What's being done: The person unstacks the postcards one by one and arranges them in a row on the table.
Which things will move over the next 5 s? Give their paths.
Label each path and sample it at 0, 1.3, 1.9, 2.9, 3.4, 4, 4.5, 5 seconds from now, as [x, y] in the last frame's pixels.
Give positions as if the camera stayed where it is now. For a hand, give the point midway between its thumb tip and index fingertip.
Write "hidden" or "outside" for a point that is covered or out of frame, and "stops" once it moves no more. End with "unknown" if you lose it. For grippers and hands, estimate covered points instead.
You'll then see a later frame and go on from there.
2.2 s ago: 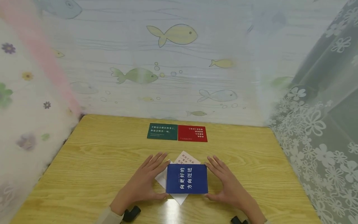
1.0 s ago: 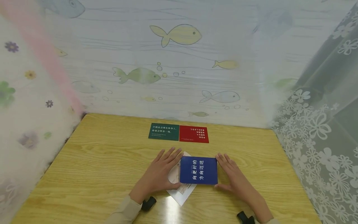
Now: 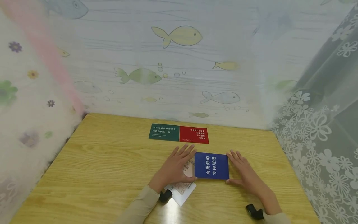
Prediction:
blue postcard: [211, 166] [220, 150] [222, 145] [223, 138] stops
left hand: [194, 164] [205, 147] [207, 143] unknown
right hand: [224, 167] [232, 152] [233, 146] [234, 140] unknown

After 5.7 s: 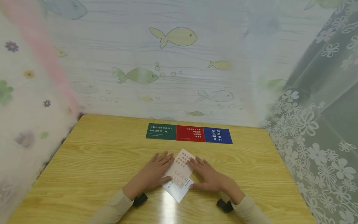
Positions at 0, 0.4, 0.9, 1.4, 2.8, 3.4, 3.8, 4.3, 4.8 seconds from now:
pale pink Good Luck postcard: [181, 169] [179, 175] [177, 182] [177, 183] [177, 183] [176, 181] [176, 180] [175, 179] [172, 177]
left hand: [172, 168] [165, 176] [165, 183] [160, 185] [160, 185] [159, 182] [159, 181] [158, 179] [154, 177]
right hand: [187, 173] [187, 183] [184, 199] [191, 183] [191, 181] [192, 180] [192, 178] [191, 178] [188, 176]

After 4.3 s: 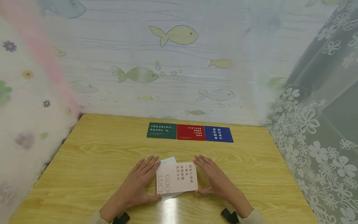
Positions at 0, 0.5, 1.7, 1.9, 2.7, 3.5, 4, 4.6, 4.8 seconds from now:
pale pink Good Luck postcard: [177, 178] [173, 177] [162, 173] [159, 171] [150, 157] [144, 150] [137, 141] [134, 132] [133, 131]
left hand: [159, 179] [156, 177] [145, 173] [142, 172] [133, 158] [128, 150] [122, 142] [120, 132] [120, 131]

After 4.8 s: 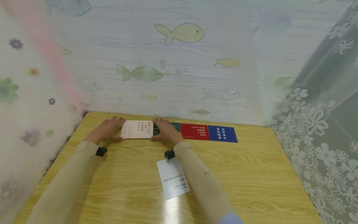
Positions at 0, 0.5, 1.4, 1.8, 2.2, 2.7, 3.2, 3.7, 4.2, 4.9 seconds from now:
white postcard: [173, 178] [173, 178] [173, 178] [173, 178] [173, 178] [173, 177] [175, 181] [183, 179] [183, 177] [184, 172]
left hand: [124, 129] [124, 129] [124, 127] [131, 133] [141, 144] [159, 166] [163, 179] [169, 190] [167, 175] [168, 170]
right hand: [150, 130] [149, 128] [149, 128] [155, 129] [163, 140] [172, 176] [181, 202] [195, 186] [198, 179] [199, 172]

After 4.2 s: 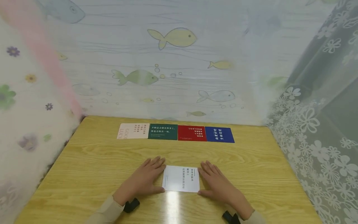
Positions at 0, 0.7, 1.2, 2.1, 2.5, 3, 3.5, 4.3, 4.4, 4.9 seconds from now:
white postcard: [181, 179] [182, 173] [182, 174] [181, 175] [182, 170] [187, 166] [196, 165] [208, 164] [209, 164] [216, 163]
left hand: [164, 177] [166, 173] [165, 171] [165, 174] [166, 169] [170, 166] [179, 164] [192, 162] [193, 163] [201, 161]
right hand: [196, 180] [196, 173] [196, 176] [195, 177] [197, 172] [201, 167] [210, 165] [222, 165] [223, 165] [229, 166]

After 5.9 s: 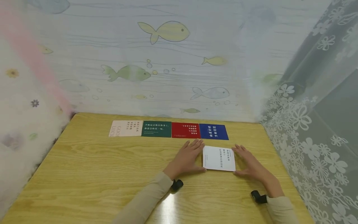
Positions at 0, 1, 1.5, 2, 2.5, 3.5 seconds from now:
white postcard: [219, 159] [228, 154] [233, 149] [236, 144] [237, 140] [241, 135]
left hand: [204, 156] [214, 152] [219, 147] [222, 142] [224, 139] [228, 134]
right hand: [231, 160] [239, 157] [244, 151] [246, 146] [247, 142] [251, 138]

